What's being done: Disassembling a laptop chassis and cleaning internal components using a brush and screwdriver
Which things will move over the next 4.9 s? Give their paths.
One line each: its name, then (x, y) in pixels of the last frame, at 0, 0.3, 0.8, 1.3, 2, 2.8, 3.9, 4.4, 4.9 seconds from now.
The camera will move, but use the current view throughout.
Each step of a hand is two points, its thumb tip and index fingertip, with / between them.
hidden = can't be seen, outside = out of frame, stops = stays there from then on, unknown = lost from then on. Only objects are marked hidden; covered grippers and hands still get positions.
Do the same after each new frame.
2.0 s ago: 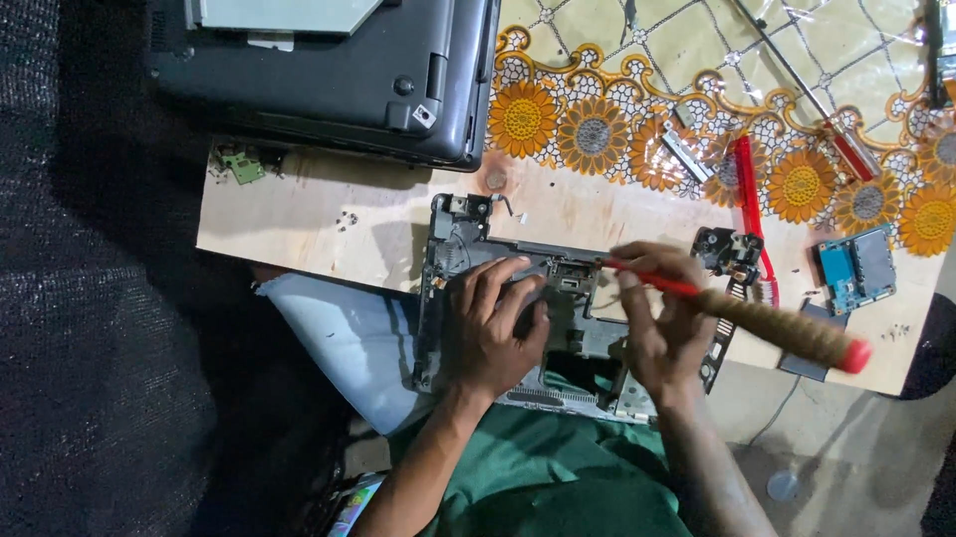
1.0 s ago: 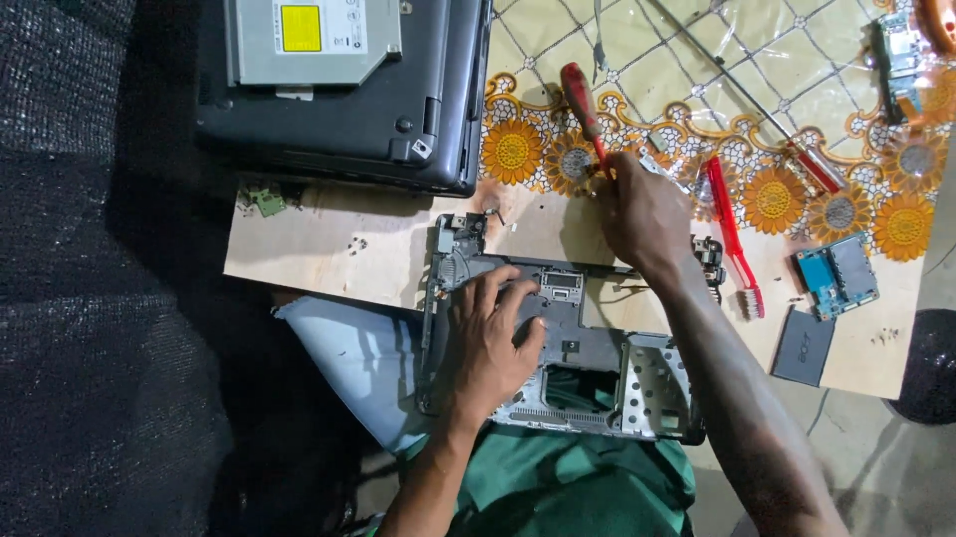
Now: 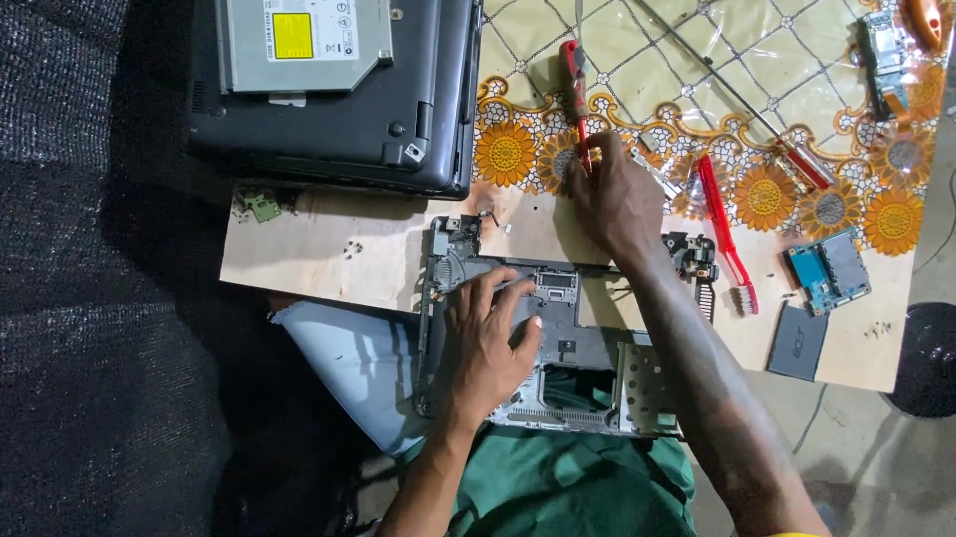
red screwdriver with brown-wrapped handle: (580, 113) (572, 132) stops
red toothbrush: (723, 236) (723, 236) (723, 236) (723, 236) (723, 236) (723, 236) (723, 236) (723, 236) (767, 226)
left hand: (538, 322)/(537, 289) (536, 322)/(534, 287) (534, 311)/(532, 293) (547, 315)/(532, 299) (547, 321)/(531, 307) (547, 323)/(534, 305) (669, 291)/(645, 275) (658, 277)/(632, 272) (655, 278)/(630, 274)
right hand: (575, 166)/(589, 148) (582, 185)/(594, 148) (676, 306)/(668, 294) (690, 333)/(703, 311) (675, 307)/(681, 284) (686, 299)/(702, 290) (674, 295)/(701, 282) (721, 281)/(738, 267) (799, 274)/(810, 282)

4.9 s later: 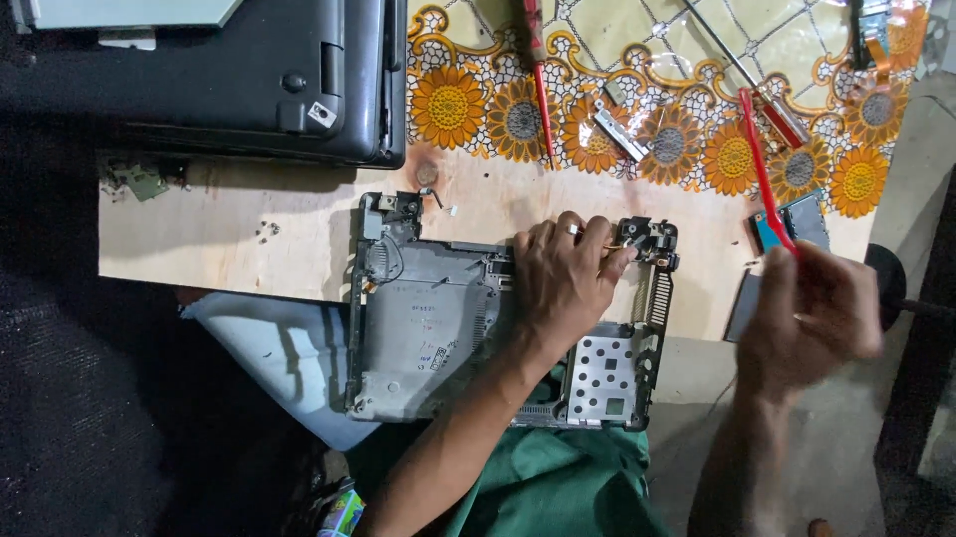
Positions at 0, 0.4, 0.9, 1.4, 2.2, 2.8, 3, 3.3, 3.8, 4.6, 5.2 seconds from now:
red toothbrush: (766, 191) (768, 412) (542, 447) (730, 286) (685, 307) (698, 304) (699, 312) (681, 324) (695, 324) (701, 246) (676, 223)
right hand: (791, 244)/(801, 252) (930, 399)/(870, 380) (559, 448)/(527, 451) (736, 301)/(734, 278) (699, 325)/(687, 304) (709, 320)/(703, 305) (713, 327)/(702, 308) (701, 337)/(692, 320) (707, 337)/(699, 324) (656, 242)/(679, 211) (658, 233)/(657, 211)

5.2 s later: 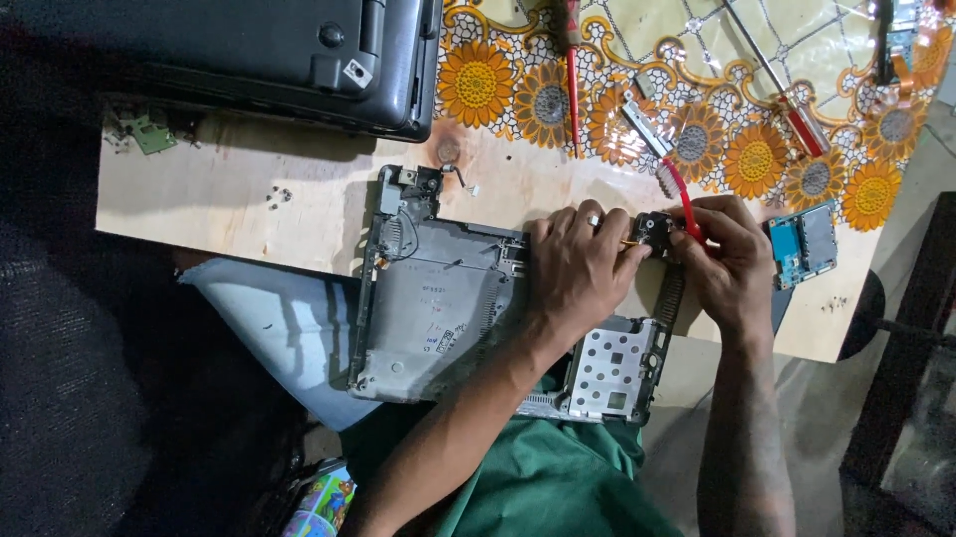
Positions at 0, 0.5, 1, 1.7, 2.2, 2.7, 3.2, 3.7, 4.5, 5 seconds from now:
red toothbrush: (693, 225) (695, 226) (698, 222) (745, 266) (710, 329) (710, 330) (694, 366) (670, 337) (657, 368) (723, 288)
right hand: (674, 234)/(674, 212) (678, 230)/(674, 215) (678, 232)/(675, 219) (726, 266)/(726, 234) (730, 350)/(711, 333) (726, 347)/(711, 327) (707, 398)/(701, 356) (679, 363)/(675, 329) (664, 387)/(670, 355) (720, 300)/(730, 277)

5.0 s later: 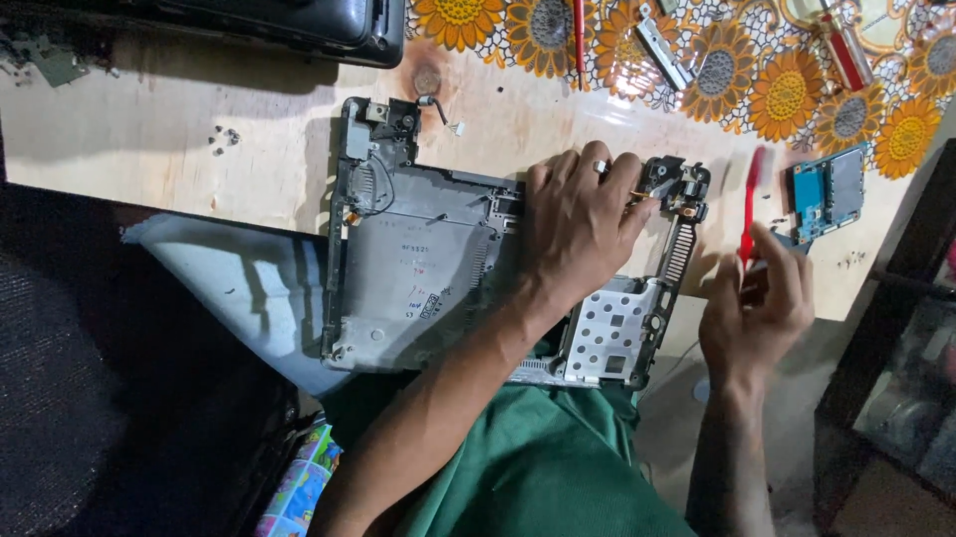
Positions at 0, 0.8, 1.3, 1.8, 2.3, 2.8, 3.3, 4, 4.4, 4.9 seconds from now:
red toothbrush: (747, 242) (742, 190) stops
gray laptop bottom chassis: (499, 261) (499, 261) (499, 261) (499, 261) (499, 261) (499, 261) (499, 261) (512, 243) (529, 246) (537, 262)
left hand: (653, 200)/(626, 179) (605, 207)/(642, 161) (604, 204)/(636, 169) (606, 207)/(634, 172) (604, 207)/(635, 174) (604, 204)/(633, 173) (606, 202)/(632, 169) (625, 177)/(649, 180) (661, 234)/(681, 196) (630, 313)/(651, 260)
right hand: (734, 255)/(748, 230) (639, 291)/(647, 278) (596, 309)/(610, 293) (681, 287)/(679, 279) (673, 290)/(676, 281) (664, 284)/(677, 278) (660, 278)/(670, 259) (664, 306)/(691, 279) (696, 286)/(706, 266) (761, 243)/(787, 224)

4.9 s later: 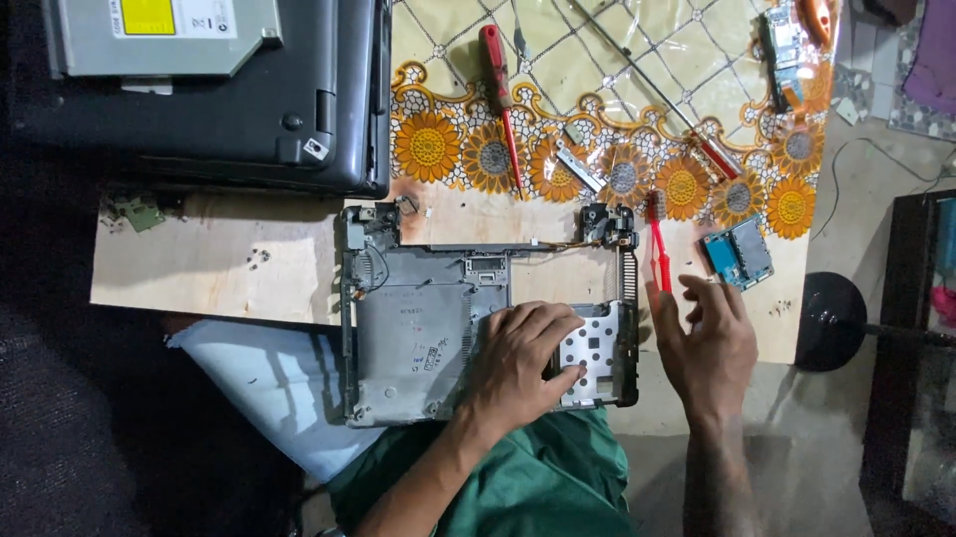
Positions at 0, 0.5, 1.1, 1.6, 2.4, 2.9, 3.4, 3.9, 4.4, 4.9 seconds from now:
red screwdriver with brown-wrapped handle: (505, 109) (505, 109) (505, 109) (515, 135) (758, 344) (704, 332) (692, 329) (687, 326) stops
left hand: (579, 367)/(583, 320) (580, 371)/(582, 324) (576, 380)/(581, 334) (582, 389)/(584, 341) (605, 350)/(607, 310) (621, 323)/(626, 302) (621, 321)/(623, 305) (623, 320)/(625, 306) (631, 322)/(634, 316) (625, 312)/(634, 306)
right hand: (666, 296)/(682, 279) (692, 238)/(704, 213) (590, 178)/(592, 144) (518, 154)/(534, 102) (699, 345)/(794, 316) (646, 315)/(706, 303) (645, 315)/(696, 306) (637, 316)/(684, 303) (633, 321)/(663, 311) (749, 347)/(830, 328)

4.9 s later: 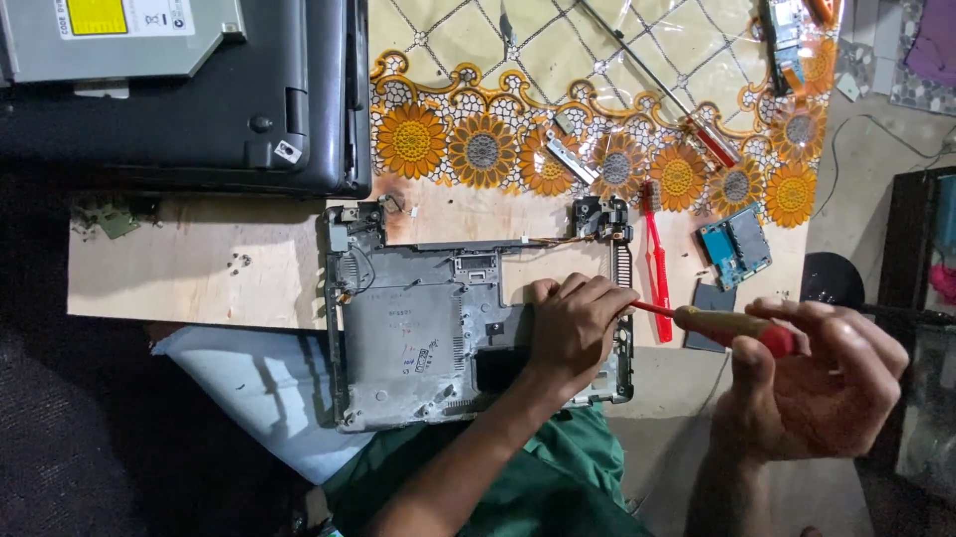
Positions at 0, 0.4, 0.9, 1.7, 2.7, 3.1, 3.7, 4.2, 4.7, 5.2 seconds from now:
left hand: (627, 305)/(636, 298) (629, 306)/(635, 299) (629, 306)/(630, 301) (625, 305)/(627, 298) (618, 306)/(618, 296) (614, 302)/(616, 291) stops
right hand: (751, 343)/(836, 323) (741, 340)/(767, 329) (770, 343)/(771, 331) (751, 349)/(767, 343) (749, 352)/(771, 333) (751, 366)/(764, 334) (733, 366)/(756, 357) (754, 357)/(777, 344) (772, 345)/(782, 310) (766, 351)/(766, 316)

